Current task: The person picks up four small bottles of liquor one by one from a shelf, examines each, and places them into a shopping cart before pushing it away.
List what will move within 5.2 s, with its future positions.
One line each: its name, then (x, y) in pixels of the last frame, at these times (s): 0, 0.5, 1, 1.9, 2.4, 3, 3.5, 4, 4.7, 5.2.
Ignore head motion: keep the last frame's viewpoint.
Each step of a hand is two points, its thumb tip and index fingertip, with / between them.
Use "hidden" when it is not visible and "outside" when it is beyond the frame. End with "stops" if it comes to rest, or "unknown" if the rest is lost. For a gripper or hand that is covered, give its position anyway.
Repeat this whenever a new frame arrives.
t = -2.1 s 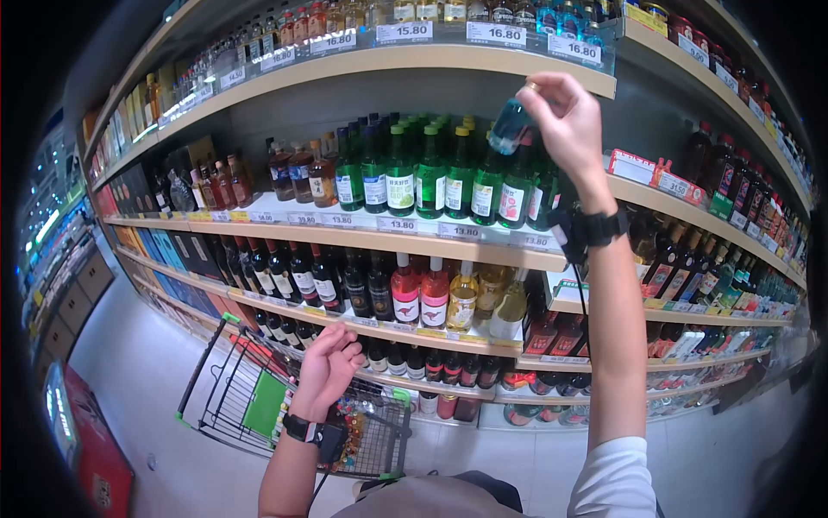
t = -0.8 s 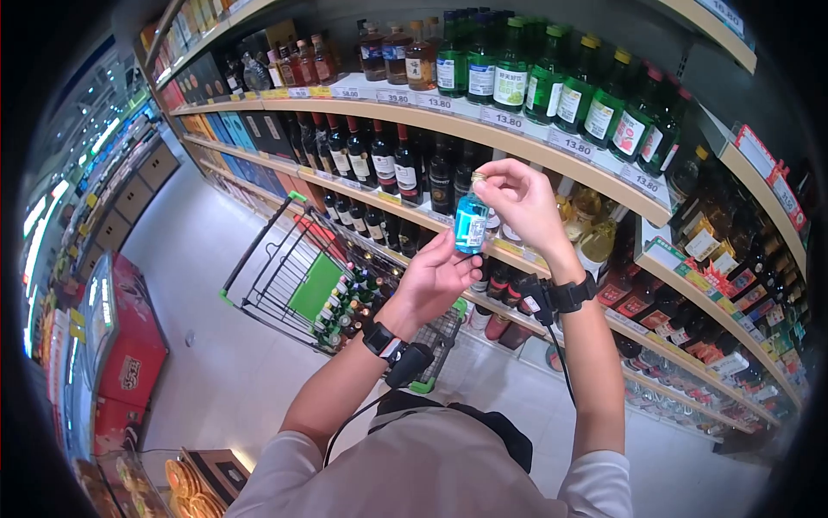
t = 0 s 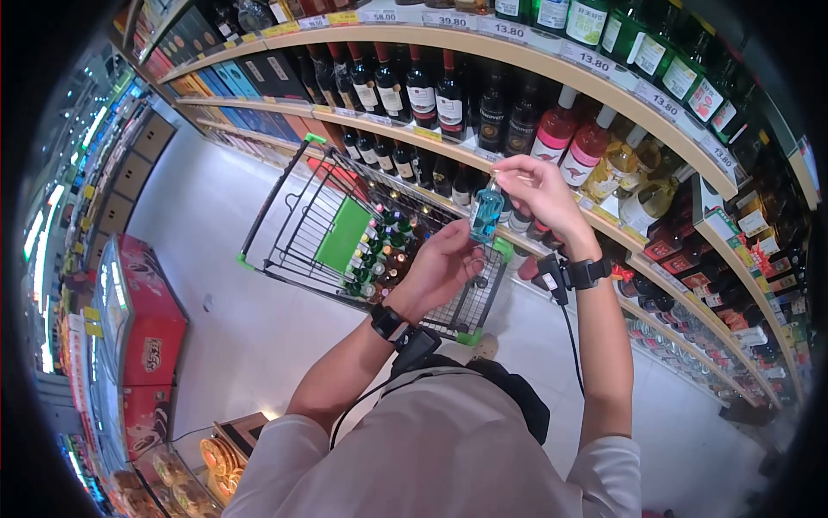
small blue liquor bottle: (486, 211) (398, 226) (422, 270) (436, 319) (424, 315) (420, 314) stops
left hand: (463, 224)/(480, 223) (373, 227)/(394, 228) (306, 247)/(317, 244) (316, 255)/(322, 255) (324, 258)/(329, 260) (332, 261)/(337, 265) (327, 265)/(331, 268) (322, 259)/(325, 257) (313, 252)/(317, 245) (297, 227)/(296, 239)
right hand: (497, 178)/(494, 175) (412, 212)/(419, 209) (420, 268)/(430, 268) (438, 317)/(446, 317) (428, 319)/(429, 315) (415, 323)/(418, 327) (402, 317)/(411, 318) (417, 310)/(422, 314) (451, 321)/(454, 318) (483, 300)/(484, 296)

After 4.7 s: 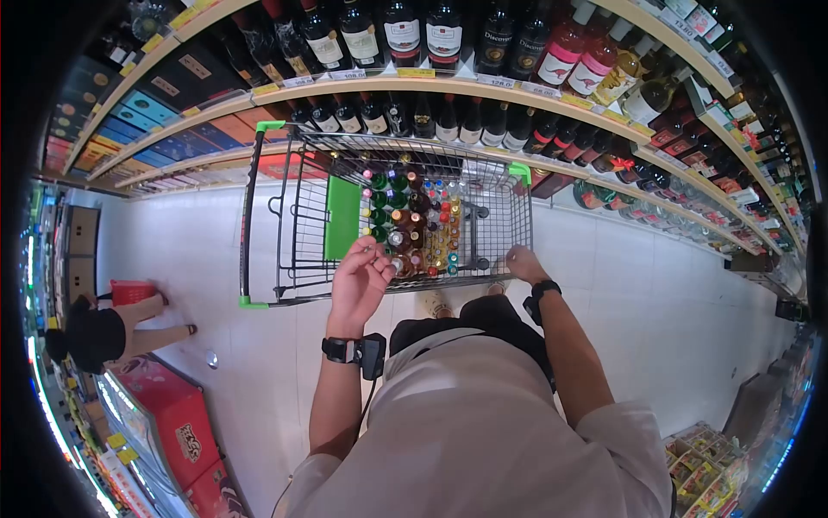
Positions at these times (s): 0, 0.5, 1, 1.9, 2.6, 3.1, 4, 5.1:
left hand: (369, 252)/(371, 240) (347, 228)/(353, 245) (406, 185)/(415, 211) (578, 135)/(583, 136) (651, 124)/(659, 123) (673, 141)/(681, 142) (701, 119)/(701, 120) (742, 135)/(736, 120)
right hand: (509, 261)/(508, 257) (548, 229)/(545, 225) (634, 153)/(630, 148) unknown

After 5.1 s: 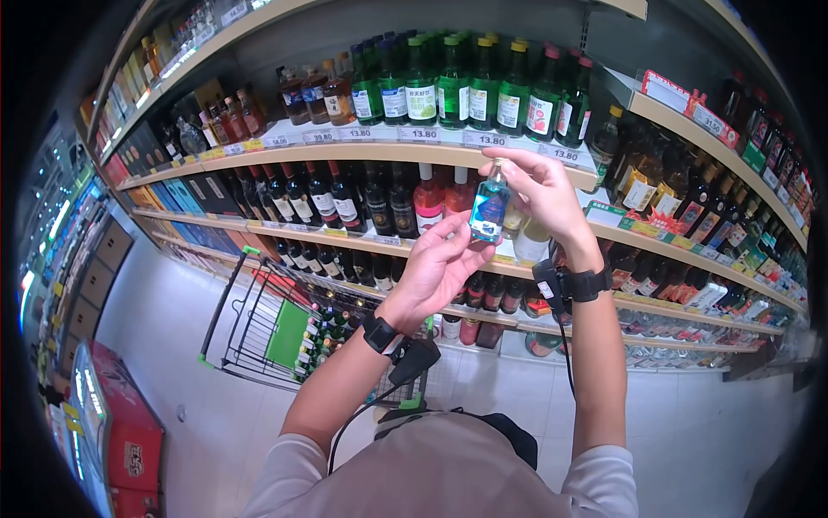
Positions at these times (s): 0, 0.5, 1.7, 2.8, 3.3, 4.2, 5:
small blue liquor bottle: (489, 208) (469, 226) (413, 245) (344, 314) (372, 360) (382, 389) (376, 396)
left hand: (462, 224)/(480, 210) (445, 240)/(464, 230) (389, 255)/(415, 251) (268, 312)/(275, 312) (263, 333)/(266, 330) (266, 343)/(268, 341) (267, 347)/(269, 347)
right hand: (502, 166)/(486, 155) (471, 185)/(469, 178) (408, 211)/(408, 206) (343, 307)/(351, 304) (370, 359)/(379, 355) (382, 386)/(382, 383) (373, 403)/(378, 403)

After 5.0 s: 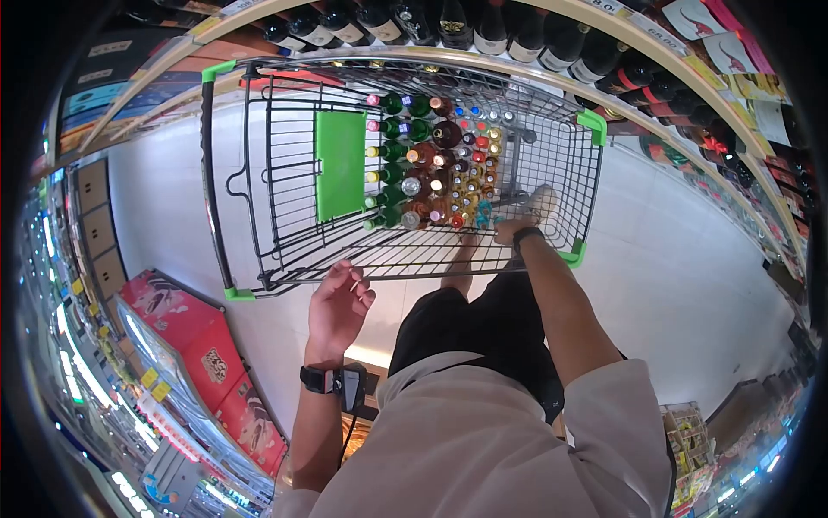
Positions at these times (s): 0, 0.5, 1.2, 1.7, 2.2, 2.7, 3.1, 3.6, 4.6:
left hand: (343, 272)/(346, 266) (339, 277)/(343, 271) (318, 272)/(318, 265) (308, 282)/(301, 265) (282, 289)/(273, 274) (248, 272)/(255, 269) (201, 282)/(201, 263) (234, 259)/(217, 250) (241, 270)/(218, 248)
right hand: (498, 240)/(499, 233) (494, 239)/(491, 231) (520, 234)/(524, 229) (584, 217)/(581, 210) (599, 276)/(597, 260) (606, 280)/(603, 265) (594, 267)/(594, 251) (570, 271)/(571, 261) (533, 278)/(527, 264)

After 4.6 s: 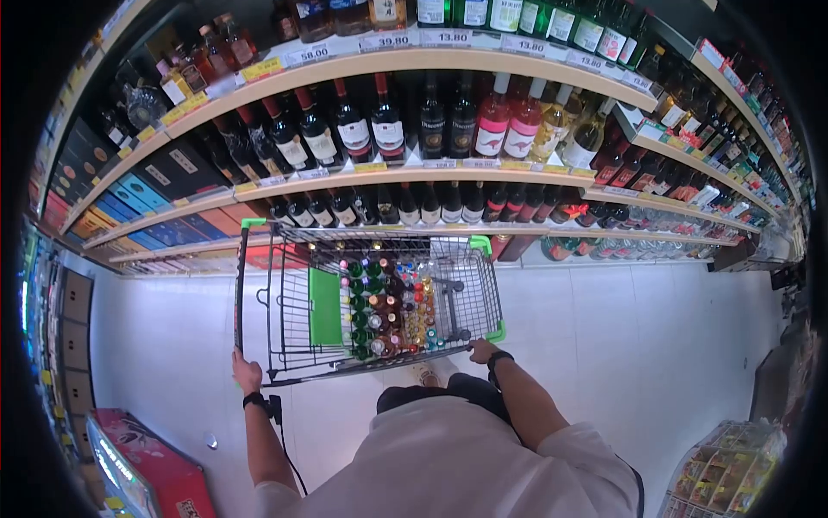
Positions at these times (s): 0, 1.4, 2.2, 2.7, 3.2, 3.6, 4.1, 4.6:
shopping cart with green trim: (371, 304) (436, 319) (456, 309) (454, 298) stops
left hand: (251, 366)/(234, 346) (306, 386)/(289, 364) (340, 374)/(314, 352) (344, 365)/(314, 344) (362, 354)/(326, 336) (494, 289)/(489, 291) (535, 282)/(529, 276) (530, 266)/(526, 261)
right hand: (474, 355)/(467, 350) (544, 370)/(540, 362) (553, 359)/(551, 352) (555, 345)/(550, 345) (563, 339)/(557, 333) (591, 314)/(588, 314) (635, 275)/(638, 286) (649, 236)/(651, 250)

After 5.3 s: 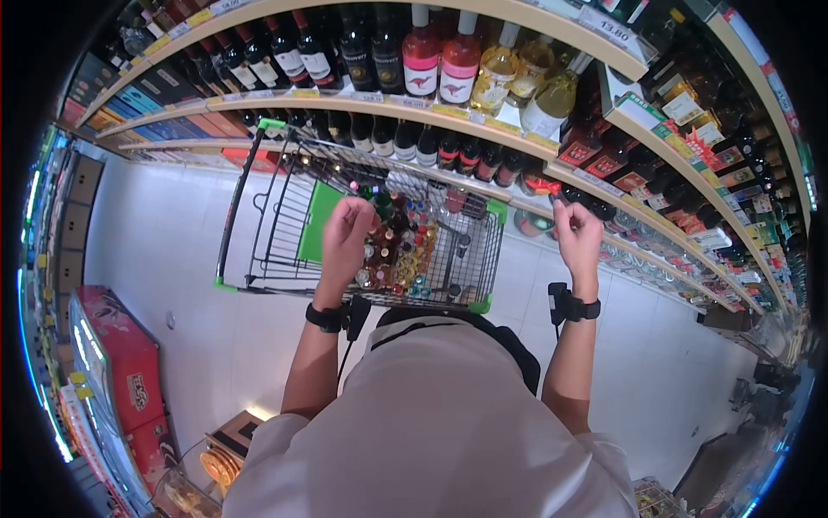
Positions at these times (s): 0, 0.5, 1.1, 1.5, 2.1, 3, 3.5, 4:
small clear liquor bottle: hidden hidden (420, 207) (420, 207) (420, 207) (439, 206) (437, 210) (401, 183)
left hand: (369, 210)/(371, 214) (327, 225)/(326, 251) (314, 235)/(316, 245) (330, 254)/(329, 248) (321, 257)/(322, 252) (332, 276)/(334, 264) (328, 256)/(328, 246) (373, 204)/(379, 191)
right hand: (558, 204)/(559, 223) (527, 226)/(536, 240) (472, 247)/(476, 262) (466, 274)/(460, 270) (452, 250)/(450, 248) (442, 216)/(446, 212) (454, 219)/(458, 214) (433, 167)/(441, 160)

